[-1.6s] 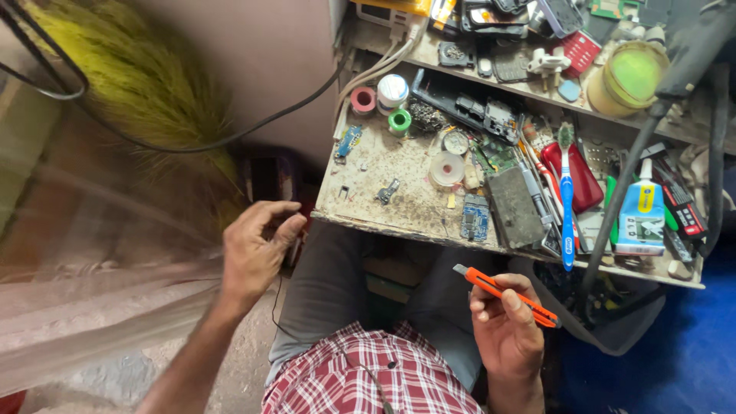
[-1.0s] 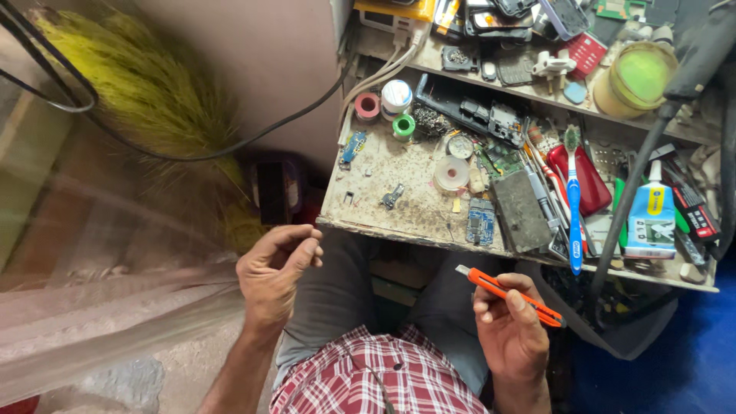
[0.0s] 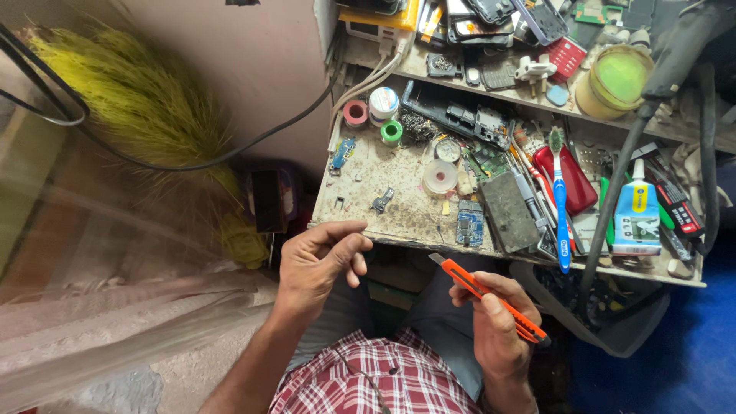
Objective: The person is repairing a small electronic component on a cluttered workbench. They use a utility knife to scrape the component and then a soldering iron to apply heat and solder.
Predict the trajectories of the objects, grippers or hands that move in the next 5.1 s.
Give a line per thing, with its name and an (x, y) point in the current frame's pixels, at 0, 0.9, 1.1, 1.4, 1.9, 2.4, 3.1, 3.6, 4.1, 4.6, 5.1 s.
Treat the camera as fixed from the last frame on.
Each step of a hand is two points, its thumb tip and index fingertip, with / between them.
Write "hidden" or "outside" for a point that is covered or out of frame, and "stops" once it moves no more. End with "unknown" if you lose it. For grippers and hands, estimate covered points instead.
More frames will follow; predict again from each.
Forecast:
orange utility knife: (491, 299) (476, 270) (452, 246) (443, 237) stops
left hand: (354, 241)/(361, 229) (369, 238)/(362, 236) (383, 220)/(382, 198) (383, 217)/(384, 197) (378, 218)/(382, 199) stops
right hand: (491, 300)/(479, 274) (463, 261)/(461, 242) (438, 238)/(439, 221) (427, 226)/(428, 210) stops

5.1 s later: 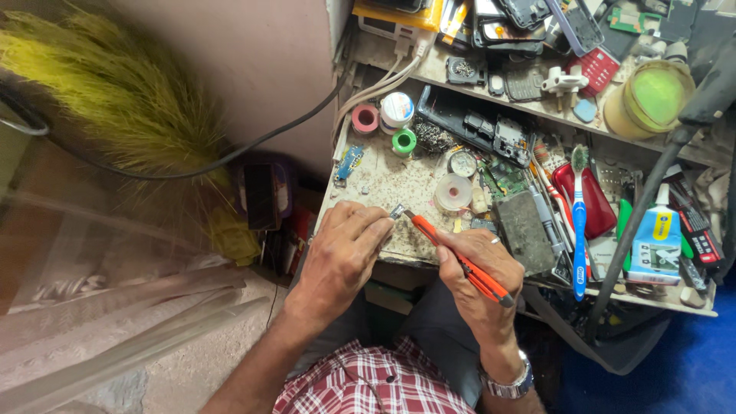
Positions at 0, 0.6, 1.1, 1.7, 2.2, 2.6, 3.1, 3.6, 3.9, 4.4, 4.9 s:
orange utility knife: (461, 259) (466, 261) (456, 269) (445, 267) stops
left hand: (384, 240)/(391, 219) (391, 241)/(393, 221) (379, 239)/(396, 211) (394, 235)/(397, 205) stops
right hand: (441, 247)/(442, 233) (448, 247)/(448, 233) (437, 249)/(443, 236) (427, 247)/(436, 236) stops

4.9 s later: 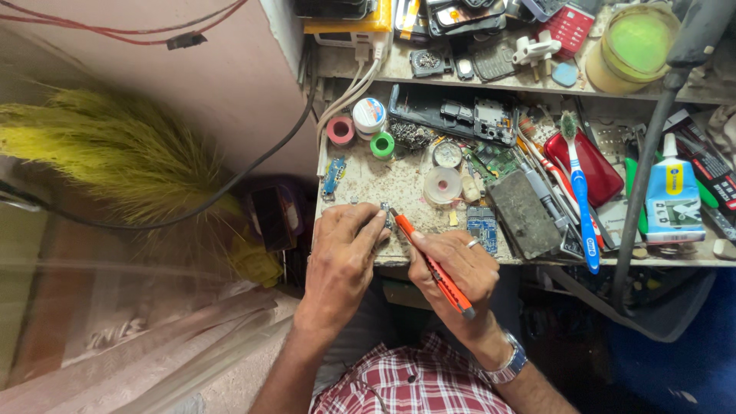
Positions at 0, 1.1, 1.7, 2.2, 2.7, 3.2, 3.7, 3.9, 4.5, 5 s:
orange utility knife: (434, 265) (433, 262) (433, 264) (443, 263) (459, 260) (453, 261) (440, 266) (439, 268) stops
left hand: (386, 238)/(383, 213) (387, 236)/(383, 217) (387, 237)/(382, 218) (392, 243)/(383, 217) (378, 223)/(370, 215) (373, 219)/(371, 196) (374, 227)/(377, 204) (377, 224)/(375, 202) stops
right hand: (413, 244)/(416, 233) (414, 242)/(416, 232) (414, 243)/(416, 233) (421, 244)/(426, 232) (439, 244)/(443, 228) (433, 244)/(440, 231) (419, 250)/(425, 241) (416, 250)/(421, 245) stops

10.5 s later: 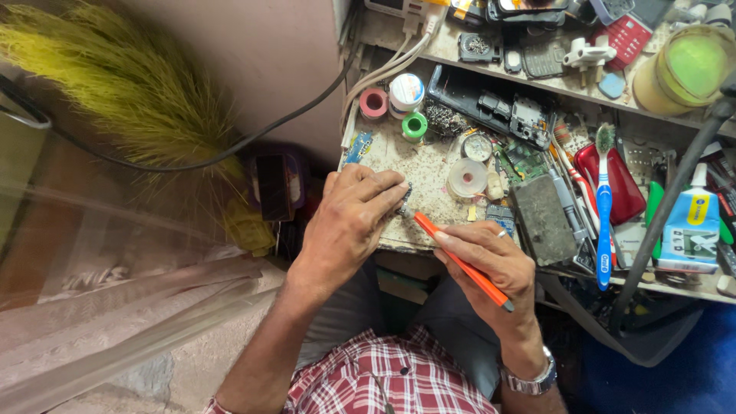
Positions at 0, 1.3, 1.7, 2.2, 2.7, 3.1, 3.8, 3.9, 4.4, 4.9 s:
orange utility knife: (461, 260) (461, 259) (464, 262) (462, 260) (461, 259) (463, 263) (475, 256) (482, 258) (460, 266) (458, 264)
left hand: (398, 212)/(405, 186) (398, 211)/(405, 186) (398, 212)/(406, 187) (398, 211)/(405, 185) (398, 212)/(406, 187) (396, 213)/(405, 188) (401, 212)/(407, 187) (404, 210)/(408, 185) (411, 207)/(410, 182) (412, 209)/(411, 183)
right hand: (437, 255)/(438, 235) (437, 255)/(438, 234) (439, 255)/(439, 235) (438, 255)/(437, 236) (437, 256)/(438, 236) (437, 257)/(438, 237) (448, 247)/(452, 228) (456, 242)/(459, 223) (440, 240)/(444, 228) (437, 240)/(441, 227)

